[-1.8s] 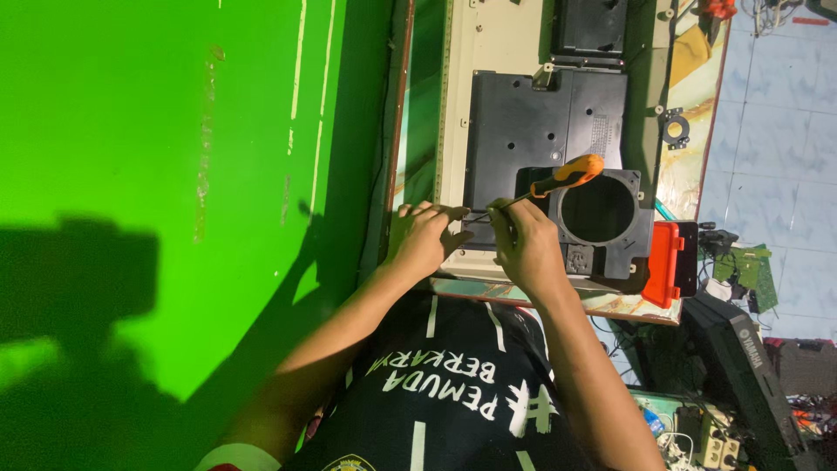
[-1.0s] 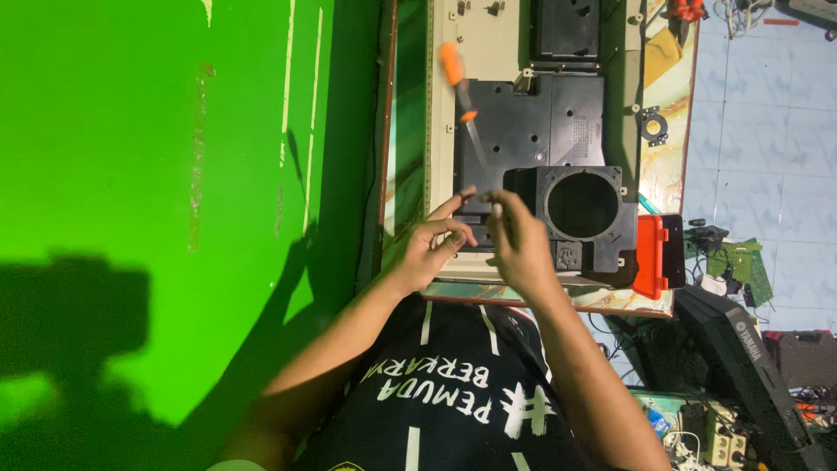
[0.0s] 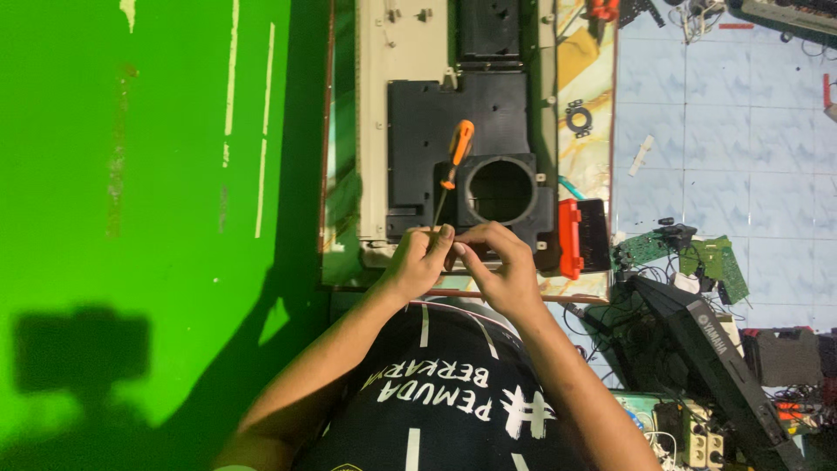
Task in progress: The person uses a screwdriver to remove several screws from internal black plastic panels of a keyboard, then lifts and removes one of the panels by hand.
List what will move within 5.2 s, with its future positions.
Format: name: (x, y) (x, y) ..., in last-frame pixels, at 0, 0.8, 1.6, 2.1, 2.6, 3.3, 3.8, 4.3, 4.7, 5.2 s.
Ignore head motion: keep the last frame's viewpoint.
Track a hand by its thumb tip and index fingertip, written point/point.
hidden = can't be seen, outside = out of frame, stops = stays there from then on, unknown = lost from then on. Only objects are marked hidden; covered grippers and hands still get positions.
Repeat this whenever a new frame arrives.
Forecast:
orange-handled screwdriver: (455, 164) (611, 203) (559, 219) (466, 174) (438, 183) (408, 155) (383, 143) (376, 134) (384, 130) (370, 128)
left hand: (453, 226)/(451, 255) (579, 255)/(573, 249) (517, 229)/(524, 220) (373, 182)/(374, 159) (365, 189)/(386, 155) (368, 162)/(372, 127) (387, 148)/(395, 129) (378, 147)/(385, 140) (373, 159)/(380, 156) (384, 142)/(389, 138)
right hand: (459, 250)/(461, 241) (608, 263)/(602, 249) (494, 245)/(493, 234) (410, 169)/(406, 157) (400, 175)/(399, 165) (394, 168)/(391, 165) (412, 130)/(410, 114) (361, 132)/(358, 104) (371, 125)/(362, 95) (358, 126)/(349, 75)

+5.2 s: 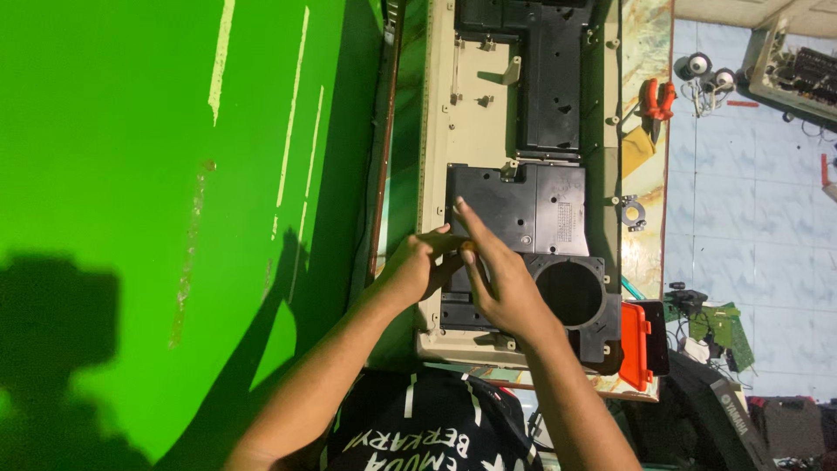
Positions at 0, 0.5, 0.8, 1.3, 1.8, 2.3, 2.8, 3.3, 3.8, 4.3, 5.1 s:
orange-handled screwdriver: (466, 247) (474, 247) (491, 253) (474, 251) (467, 250) (494, 253) (472, 240) (466, 239) (468, 233) (496, 217) (429, 219)
left hand: (470, 254)/(473, 248) (473, 254)/(474, 243) (475, 258)/(477, 243) (471, 258)/(480, 242) (470, 258)/(480, 245) (467, 235)/(498, 234) (468, 255)/(482, 242) (477, 258)/(474, 241) (464, 248)/(472, 225) (444, 270)/(443, 257) (460, 271)/(466, 272)
right hand: (463, 254)/(463, 207) (465, 248)/(478, 222) (472, 245)/(495, 230) (462, 270)/(462, 219) (469, 255)/(466, 208) (478, 246)/(502, 227) (466, 261)/(464, 214) (518, 231)/(519, 211) (461, 260)/(458, 250) (463, 250)/(461, 239) (465, 300)/(472, 294)

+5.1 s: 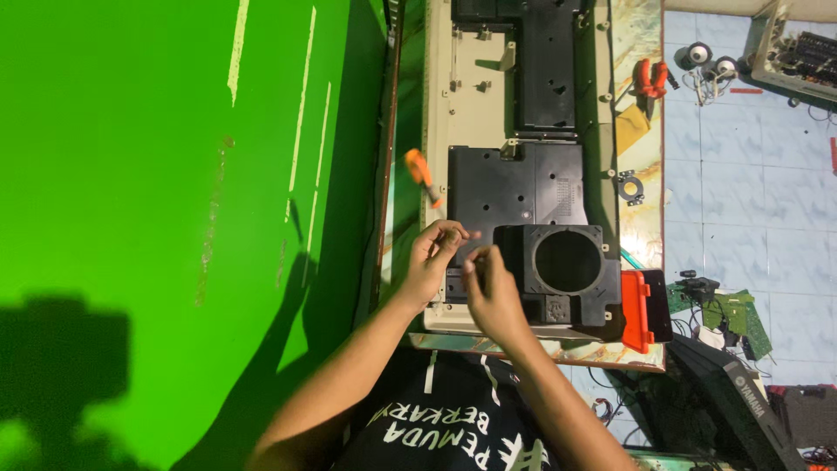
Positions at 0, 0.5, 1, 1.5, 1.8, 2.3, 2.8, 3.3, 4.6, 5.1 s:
orange-handled screwdriver: (428, 187) (546, 251) (676, 296) (696, 293) (690, 291) (634, 257) (527, 198) (507, 197) (480, 184) (453, 179)
left hand: (458, 234)/(465, 236) (569, 295)/(559, 307) (686, 349)/(674, 349) (678, 346)/(708, 347) (670, 356)/(695, 362) (504, 266)/(504, 251) (449, 203)/(450, 178) (435, 187)/(448, 169) (459, 188)/(470, 173) (463, 189)/(478, 163)
right hand: (464, 263)/(471, 258) (564, 315)/(568, 298) (714, 343)/(715, 331) (683, 377)/(679, 360) (644, 377)/(647, 360) (541, 273)/(542, 267) (473, 194)/(472, 190) (463, 182)/(461, 175) (494, 155)/(487, 133) (454, 180)/(444, 142)

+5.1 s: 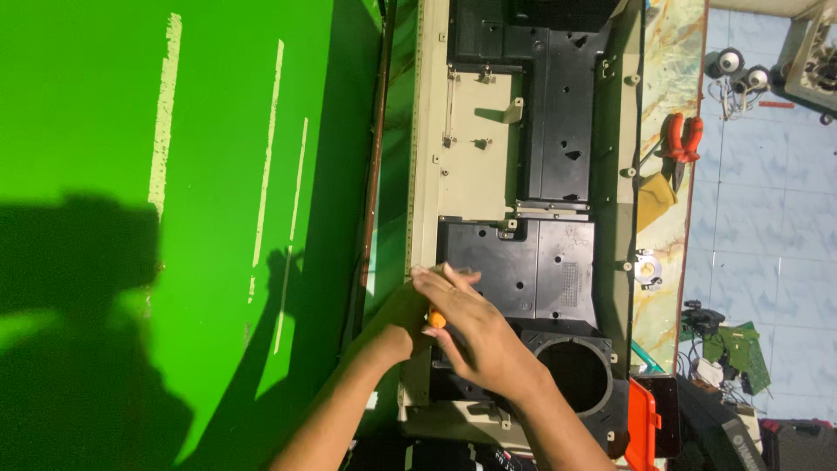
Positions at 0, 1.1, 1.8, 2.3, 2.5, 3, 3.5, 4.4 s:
orange-handled screwdriver: (435, 317) hidden (460, 283) (454, 299) (459, 294) (456, 281) (461, 276) hidden
left hand: (449, 315)/(468, 283) (463, 292)/(462, 275) (452, 282)/(458, 271) (457, 299)/(459, 276) (458, 294)/(463, 281) (441, 291)/(459, 277) (462, 285)/(464, 267) (461, 289)/(468, 272)
right hand: (435, 332)/(424, 286) (455, 289)/(449, 265) (457, 295)/(468, 266) (443, 301)/(439, 265) (460, 309)/(448, 269) (453, 299)/(445, 256) (457, 289)/(475, 252) (463, 296)/(452, 240)

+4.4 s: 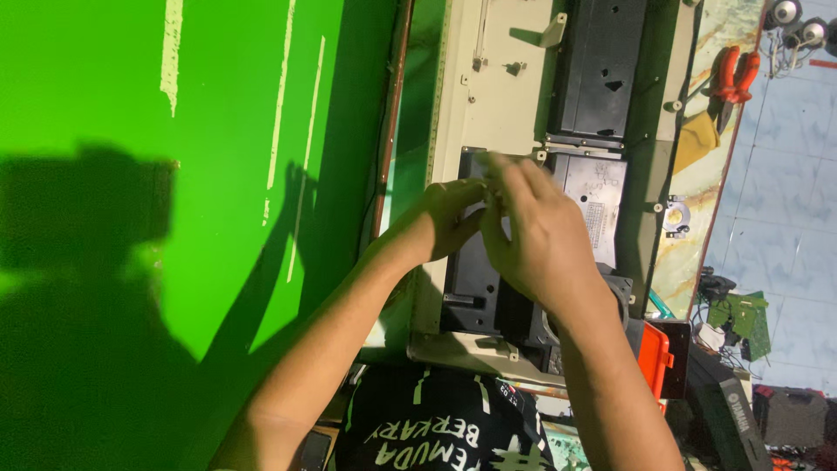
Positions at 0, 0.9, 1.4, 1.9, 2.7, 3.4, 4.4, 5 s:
orange-handled screwdriver: hidden (482, 202) (523, 217) (522, 208) (534, 207) (543, 211) (455, 182) (516, 337)
left hand: (484, 217)/(493, 201) (476, 204)/(492, 189) (483, 221)/(496, 185) (450, 228)/(457, 200) (450, 224)/(455, 198) (441, 224)/(461, 196) (468, 254)/(478, 256) (510, 396)/(504, 399)
right hand: (491, 214)/(487, 149) (520, 200)/(525, 166) (475, 210)/(473, 199) (474, 207)/(471, 203) (474, 203)/(475, 198) (478, 210)/(480, 197) (457, 282)/(455, 268) (517, 429)/(524, 394)

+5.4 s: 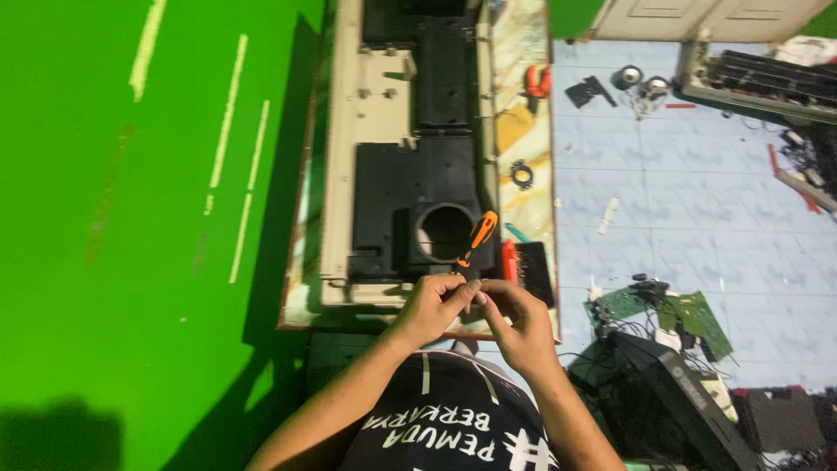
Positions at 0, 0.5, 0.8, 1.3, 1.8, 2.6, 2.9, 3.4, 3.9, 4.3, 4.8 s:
orange-handled screwdriver: (472, 246) (525, 247) (538, 240) (502, 229) (434, 212) (402, 134) (399, 130) (389, 138) (360, 132) (363, 129) (337, 105)
left hand: (477, 285)/(480, 302) (525, 284)/(538, 280) (528, 280)/(546, 275) (477, 265)/(497, 256) (373, 217)/(383, 193) (343, 144)/(343, 125) (354, 140)/(346, 132) (345, 148)/(347, 135) (354, 133)/(344, 89) (358, 127)/(360, 111) (347, 109)/(353, 98)
right hand: (479, 299)/(474, 289) (551, 289)/(555, 272) (522, 316)/(519, 309) (463, 294)/(455, 283) (376, 232)/(380, 219) (371, 135)/(367, 122) (367, 127)/(364, 115) (363, 130)/(358, 121) (351, 144)/(349, 129) (368, 95)/(372, 72) (333, 100)/(323, 82)

